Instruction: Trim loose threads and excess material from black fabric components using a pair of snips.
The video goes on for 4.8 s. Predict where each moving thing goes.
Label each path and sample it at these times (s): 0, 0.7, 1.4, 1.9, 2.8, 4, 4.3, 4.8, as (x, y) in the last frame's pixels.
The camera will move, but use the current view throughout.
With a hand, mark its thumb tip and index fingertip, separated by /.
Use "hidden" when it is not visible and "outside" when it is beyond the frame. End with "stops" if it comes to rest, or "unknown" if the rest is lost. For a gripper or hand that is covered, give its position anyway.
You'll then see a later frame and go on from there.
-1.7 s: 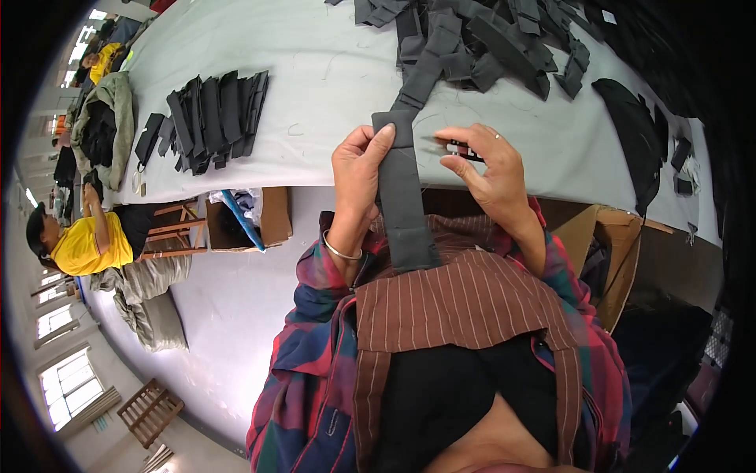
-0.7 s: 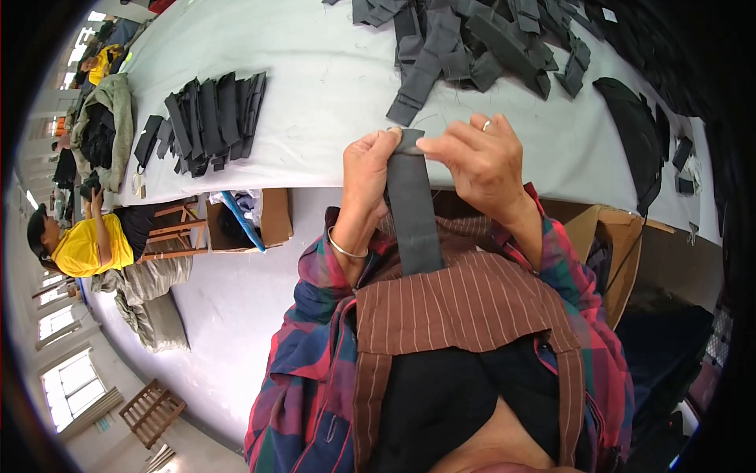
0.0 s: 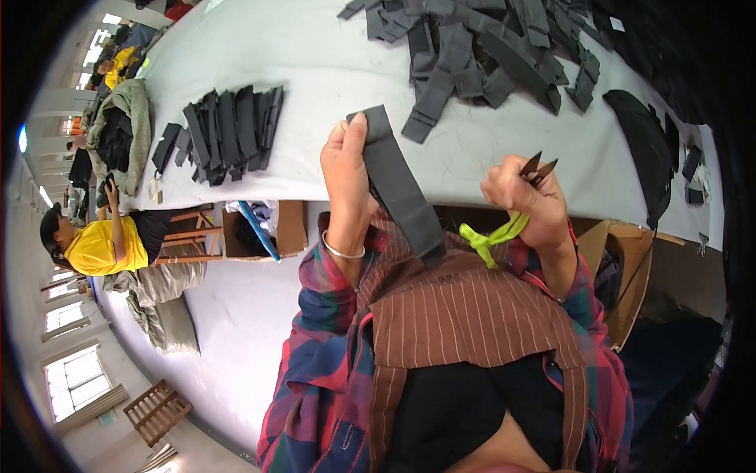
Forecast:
black fabric strap piece: (396, 187) (431, 206) (389, 149) (369, 196) (388, 183) (374, 195) (378, 196) (379, 190)
thread snips with green cord: (534, 175) (466, 172) (428, 192) (417, 247) (440, 223) (442, 202) (442, 205) (432, 196)
left hand: (362, 115)/(366, 136) (457, 198)/(455, 183) (379, 167)/(380, 150) (360, 200)/(364, 188) (379, 189)/(377, 183) (395, 209)/(364, 183) (400, 211)/(367, 185) (402, 214)/(366, 189)
right hand: (502, 190)/(510, 210) (445, 191)/(424, 164) (435, 192)/(406, 168) (427, 237)/(400, 229) (454, 215)/(427, 202) (443, 207)/(440, 195) (437, 208)/(438, 201) (419, 197)/(414, 186)

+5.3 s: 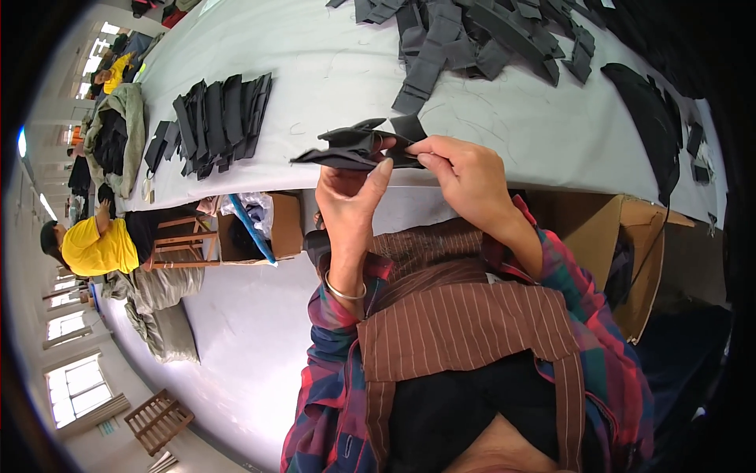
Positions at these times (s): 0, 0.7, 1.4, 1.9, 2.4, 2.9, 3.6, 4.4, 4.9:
black fabric strap piece: (358, 148) (392, 180) (381, 191) (386, 197) (387, 196) (386, 197) (400, 205) (401, 211) (387, 186)
thread snips with green cord: (416, 156) (413, 138) (427, 141) (412, 148) (412, 148) (413, 150) (417, 129) (429, 175) (439, 188)
left hand: (391, 164)/(373, 142) (392, 167)/(362, 134) (374, 173)/(350, 134) (378, 176)/(356, 137) (378, 173)/(359, 138) (378, 174)/(360, 140) (398, 187)/(376, 140) (395, 180)/(402, 165) (388, 181)/(357, 136)
right hand: (428, 159)/(419, 150) (417, 144)/(412, 130) (432, 146)/(428, 133) (424, 153)/(417, 140) (425, 155)/(419, 142) (423, 156)/(417, 144) (417, 135)/(415, 122) (419, 179)/(412, 160) (422, 201)/(410, 179)

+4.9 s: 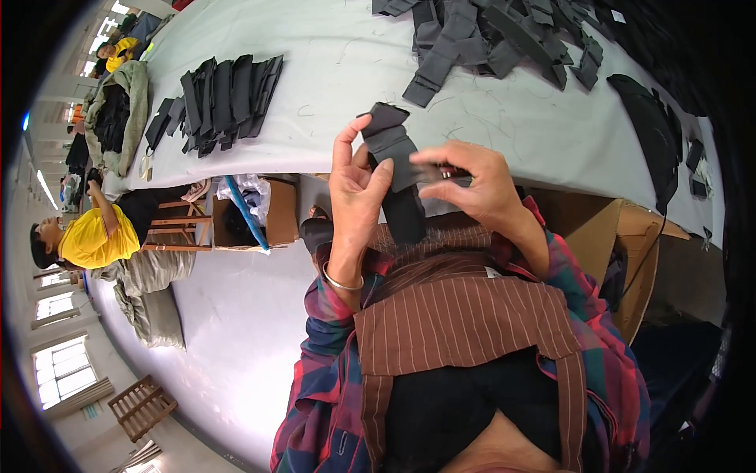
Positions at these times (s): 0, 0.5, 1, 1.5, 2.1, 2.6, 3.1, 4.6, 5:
black fabric strap piece: (395, 169) (399, 160) (388, 170) (388, 169) (394, 170) (399, 173) (398, 162) (423, 198) (430, 200)
thread snips with green cord: (446, 174) (418, 151) (438, 136) (443, 143) (438, 145) (443, 146) (463, 128) (423, 137) (428, 148)
left hand: (396, 164)/(369, 118) (402, 168)/(379, 115) (376, 167)/(363, 121) (383, 157)/(367, 149) (397, 162)/(374, 138) (404, 167)/(374, 129) (417, 175)/(377, 123) (403, 158)/(414, 182) (410, 174)/(415, 184)
right hand: (429, 185)/(419, 162) (419, 155)/(418, 144) (431, 142)/(429, 131) (440, 146)/(433, 140) (429, 147)/(428, 138) (439, 153)/(440, 144) (450, 150)/(450, 126) (408, 151)/(414, 146) (418, 156)/(425, 152)

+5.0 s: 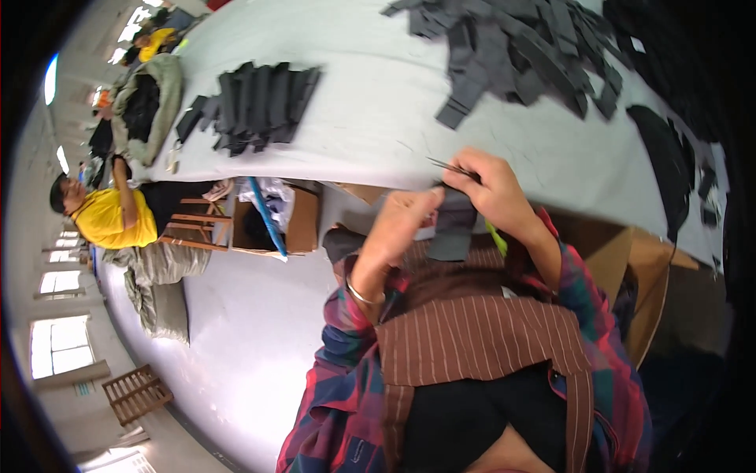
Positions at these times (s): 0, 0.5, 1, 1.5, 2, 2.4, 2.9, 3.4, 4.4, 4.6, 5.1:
black fabric strap piece: (454, 220) (439, 218) (450, 207) (437, 230) (429, 208) (431, 231) (434, 230) (434, 225) (434, 226) (434, 225) (421, 213)
thread snips with green cord: (456, 170) (459, 201) (467, 172) (473, 174) (448, 210) (447, 249) (445, 216) (438, 209) (439, 211) (437, 209) (477, 171)
left hand: (437, 194)/(441, 204) (420, 192)/(428, 220) (418, 183)/(409, 162) (416, 190)/(428, 189) (413, 184)/(424, 185) (412, 203)/(421, 215) (413, 212)/(428, 222) (411, 209)/(428, 215) (412, 206)/(427, 222) (412, 207)/(427, 222) (402, 198)/(416, 201)
right hand: (446, 177)/(452, 174) (447, 209)/(442, 190) (451, 186)/(452, 178) (456, 178)/(454, 163) (461, 207)/(445, 193) (455, 252)/(441, 238) (455, 218)/(446, 207) (450, 212)/(444, 199) (455, 210)/(443, 201) (451, 211)/(444, 202) (464, 174)/(455, 164)

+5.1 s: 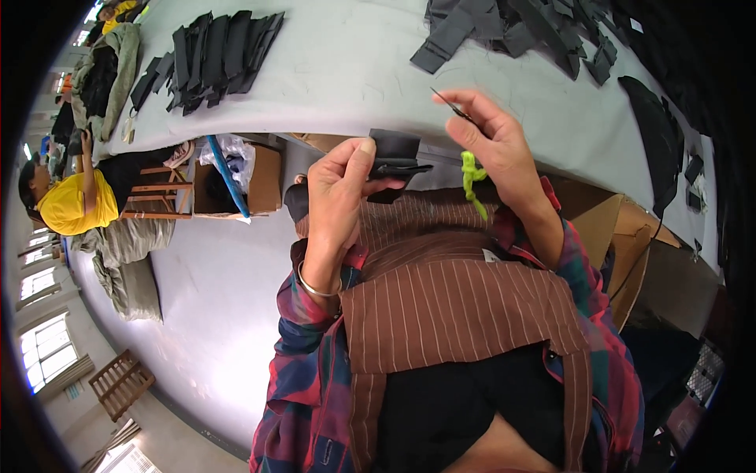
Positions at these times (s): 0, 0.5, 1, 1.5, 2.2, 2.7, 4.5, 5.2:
black fabric strap piece: (393, 160) (409, 149) (398, 151) (398, 160) (399, 97) (405, 107) (413, 112) (427, 105)
thread snips with green cord: (461, 114) (458, 117) (439, 145) (433, 119) (485, 155) (455, 123) (428, 126) (450, 98)
left hand: (372, 142)/(389, 145) (397, 149)/(374, 116) (378, 132)/(390, 134) (362, 128)/(380, 130) (418, 160)/(439, 96) (410, 150)/(396, 74) (415, 150)/(415, 129) (415, 126)/(385, 81)
right hand: (446, 115)/(435, 106) (425, 127)/(415, 133) (425, 148)/(410, 135) (432, 131)/(428, 109) (442, 159)/(439, 129) (428, 140)/(417, 119) (426, 132)/(426, 117) (436, 116)/(429, 78)

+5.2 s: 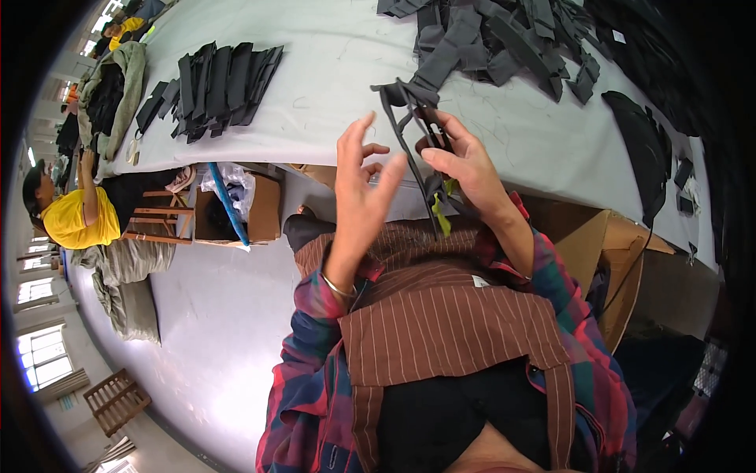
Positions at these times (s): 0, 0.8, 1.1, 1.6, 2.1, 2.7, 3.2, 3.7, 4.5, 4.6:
black fabric strap piece: (416, 140) (427, 126) (430, 130) (432, 133) (430, 130) (430, 131) (428, 130) (388, 124) (383, 130) (382, 132)
thread snips with green cord: (437, 132) (510, 138) (472, 144) (463, 146) (460, 141) (457, 143) (454, 144) (485, 152) (486, 163) (485, 163)
left hand: (405, 160)/(378, 119) (435, 112)/(417, 97) (436, 116)/(417, 102) (442, 120)/(419, 107) (438, 120)/(420, 104) (440, 121)/(421, 101) (433, 120)/(415, 103) (388, 112)/(373, 91) (377, 122)/(360, 97) (374, 122)/(361, 97)
right hand: (424, 150)/(418, 113) (495, 136)/(494, 126) (473, 148)/(472, 141) (469, 150)/(472, 145) (468, 146)/(467, 140) (451, 143)/(449, 141) (458, 145)/(453, 137) (463, 156)/(463, 146) (482, 170)/(482, 161) (473, 169)/(468, 155)

